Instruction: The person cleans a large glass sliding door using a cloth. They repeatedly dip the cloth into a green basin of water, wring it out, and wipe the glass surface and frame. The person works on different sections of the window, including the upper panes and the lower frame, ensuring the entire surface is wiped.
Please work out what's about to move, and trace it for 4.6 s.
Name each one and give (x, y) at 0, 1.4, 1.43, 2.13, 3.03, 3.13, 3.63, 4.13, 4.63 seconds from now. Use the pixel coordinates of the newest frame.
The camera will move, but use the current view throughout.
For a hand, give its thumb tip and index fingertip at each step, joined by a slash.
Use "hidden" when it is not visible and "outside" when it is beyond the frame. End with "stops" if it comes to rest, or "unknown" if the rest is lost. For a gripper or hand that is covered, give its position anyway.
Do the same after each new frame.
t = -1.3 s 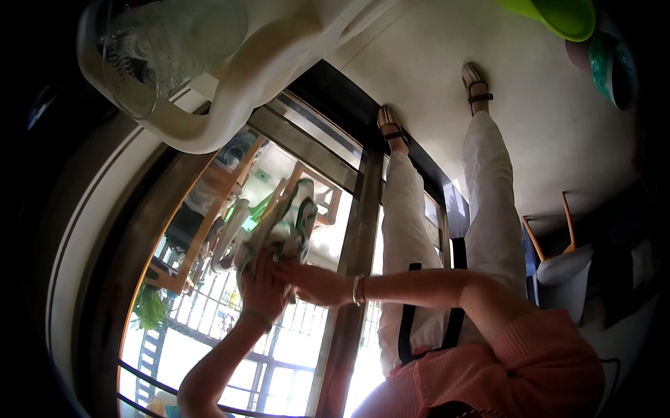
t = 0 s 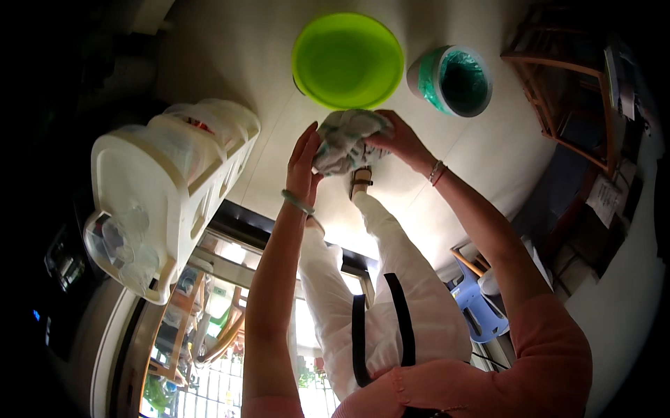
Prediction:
white cloth with green stripes: (348, 141) (337, 75) (334, 76) (338, 66) (331, 78) (332, 76) (333, 75) (330, 80) (341, 76)
left hand: (314, 137)/(317, 126) (327, 74)/(337, 78) (324, 72)/(333, 74) (324, 72)/(333, 67) (322, 75)/(322, 81) (322, 71)/(327, 72) (325, 87)/(332, 83) (327, 73)/(315, 80) (330, 72)/(340, 70)
right hand: (366, 141)/(370, 116) (340, 74)/(334, 64) (339, 76)/(333, 66) (324, 77)/(326, 70) (333, 78)/(331, 70) (335, 87)/(331, 77) (317, 71)/(321, 68) (347, 73)/(350, 73) (352, 84)/(347, 74)

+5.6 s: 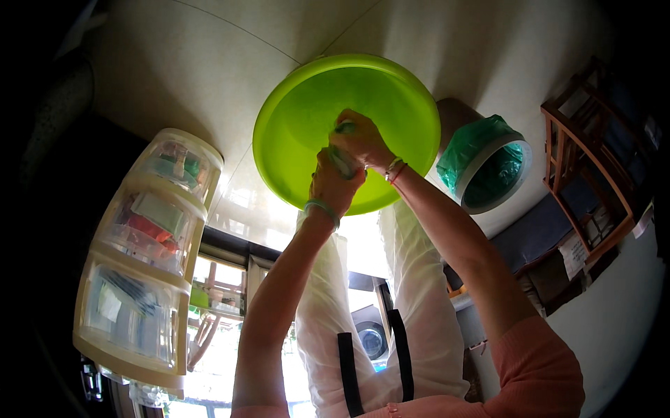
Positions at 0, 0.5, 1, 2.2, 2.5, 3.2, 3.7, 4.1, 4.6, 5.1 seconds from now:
white cloth with green stripes: (343, 157) (350, 156) (343, 161) (352, 201) (354, 197) (380, 191) (355, 284) (375, 408) outside outside
left hand: (365, 168)/(330, 152) (321, 138)/(346, 138) (344, 150)/(335, 144) (385, 231)/(388, 231) (382, 222)/(383, 221) (326, 189)/(343, 184) (419, 313)/(397, 315) (423, 408)/(408, 407) outside outside
right hand: (330, 138)/(335, 127) (352, 118)/(346, 117) (360, 137)/(348, 133) (311, 178)/(311, 191) (320, 163)/(318, 173) (381, 165)/(364, 137) (427, 255)/(403, 233) (378, 411)/(369, 397) outside outside

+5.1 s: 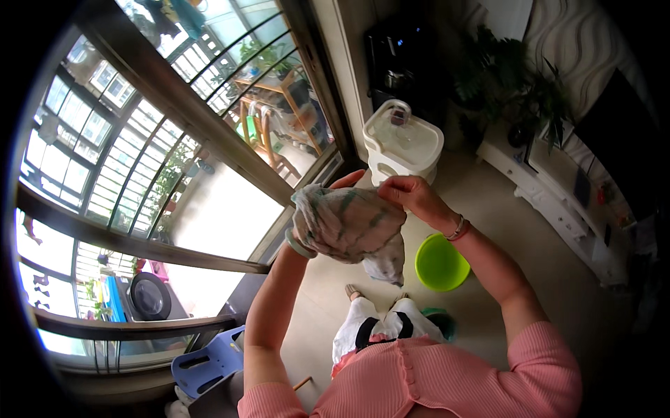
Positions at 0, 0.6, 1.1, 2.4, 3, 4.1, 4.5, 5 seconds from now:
white cloth with green stripes: (351, 225) (335, 178) (277, 153) (212, 14) (212, 25) outside hidden hidden
left hand: (355, 202)/(360, 173) (288, 190)/(311, 206) (267, 175)/(285, 169) (197, 53)/(175, 40) (210, 45)/(199, 37) outside unknown
right hand: (382, 192)/(377, 196) (303, 121)/(310, 119) (264, 72)/(265, 77) (270, 15)/outside (221, 38)/(218, 25) outside unknown

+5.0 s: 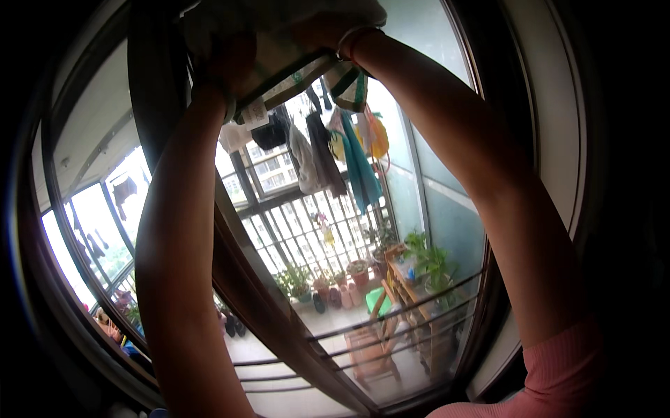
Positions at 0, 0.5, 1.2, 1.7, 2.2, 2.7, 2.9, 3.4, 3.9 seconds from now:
white cloth with green stripes: (285, 42) (335, 144) (399, 309) (406, 256) (416, 97) (382, 13) (378, 10) (395, 56) (451, 126)
left hand: (246, 52)/(247, 43) (304, 192)/(298, 184) (372, 321)/(364, 307) (384, 271)/(369, 244) (392, 104)/(380, 60) (333, 13)/outside outside (358, 7)/(357, 2) (436, 129)/(421, 83)
right hand: (283, 32)/(280, 24) (345, 178)/(341, 158) (401, 314)/(396, 292) (413, 260)/(410, 241) (417, 129)/(414, 110) outside outside outside (440, 126)/(449, 93)

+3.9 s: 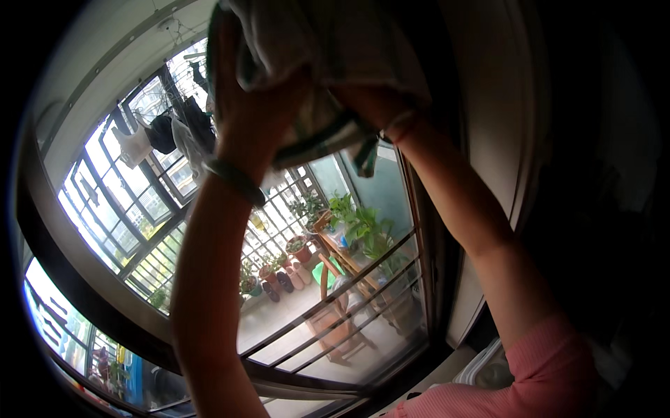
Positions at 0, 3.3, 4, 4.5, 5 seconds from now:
white cloth with green stripes: (319, 63) (365, 211) (399, 304) (327, 154) (208, 130)
left hand: (295, 71)/(255, 16) (363, 231)/(325, 188) (384, 316)/(384, 301) (330, 169)/(293, 117) (149, 56)/(121, 32)
right hand: (307, 68)/(316, 24) (357, 205)/(359, 168) (393, 302)/(396, 280) (291, 162)/(291, 111) (183, 40)/(185, 7)

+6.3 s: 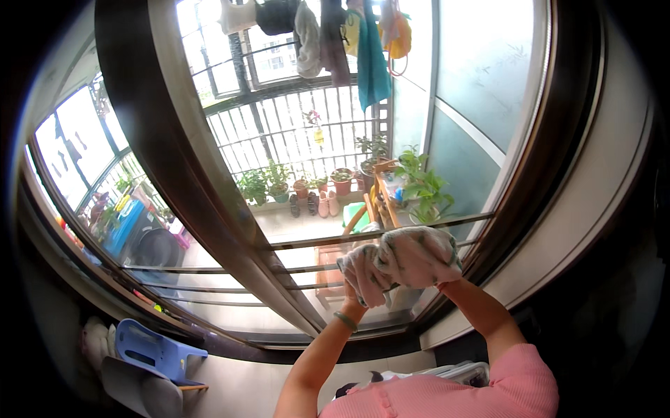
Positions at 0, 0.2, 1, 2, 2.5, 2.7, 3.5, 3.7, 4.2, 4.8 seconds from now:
white cloth with green stripes: (403, 261) (405, 261) (414, 196) (397, 7) (423, 10) (412, 64) (407, 248) (410, 244) (391, 93) (297, 33)
left hand: (380, 272)/(366, 251) (389, 274)/(377, 252) (404, 205)/(373, 165) unknown
right hand: (386, 264)/(376, 250) (397, 259)/(386, 244) (443, 188)/(439, 164) outside (429, 18)/outside (436, 83)/(431, 56) (417, 232)/(412, 220) (423, 221)/(415, 210) (418, 68)/(416, 26) (301, 54)/(281, 3)

